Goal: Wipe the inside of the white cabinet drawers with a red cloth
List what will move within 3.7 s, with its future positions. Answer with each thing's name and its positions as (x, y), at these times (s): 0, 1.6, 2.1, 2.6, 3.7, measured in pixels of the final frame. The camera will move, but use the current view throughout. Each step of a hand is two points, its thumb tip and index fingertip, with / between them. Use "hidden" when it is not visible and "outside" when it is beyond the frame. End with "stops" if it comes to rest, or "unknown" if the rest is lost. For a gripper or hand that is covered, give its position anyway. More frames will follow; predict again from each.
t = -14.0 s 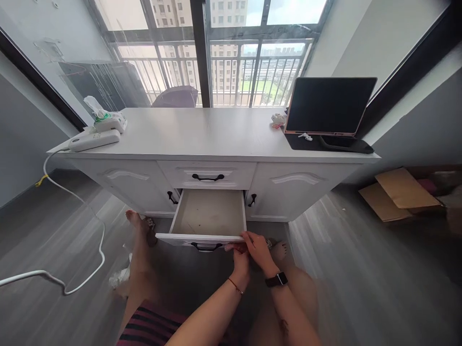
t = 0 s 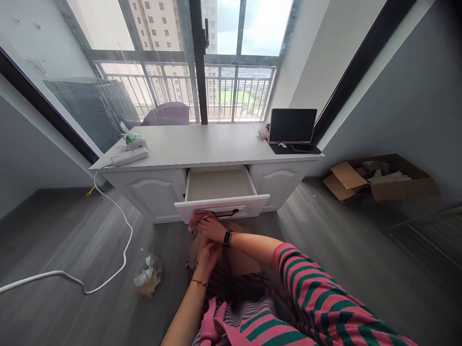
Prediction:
red cloth: (200, 217) (234, 207) (253, 206) (230, 220) (213, 240)
white drawer with black handle: (222, 200) hidden (220, 190) (220, 176) (222, 181)
right hand: (201, 231)/(197, 229) (236, 214)/(230, 211) (261, 211)/(258, 206) (228, 227)/(224, 227) (201, 265)/(205, 268)

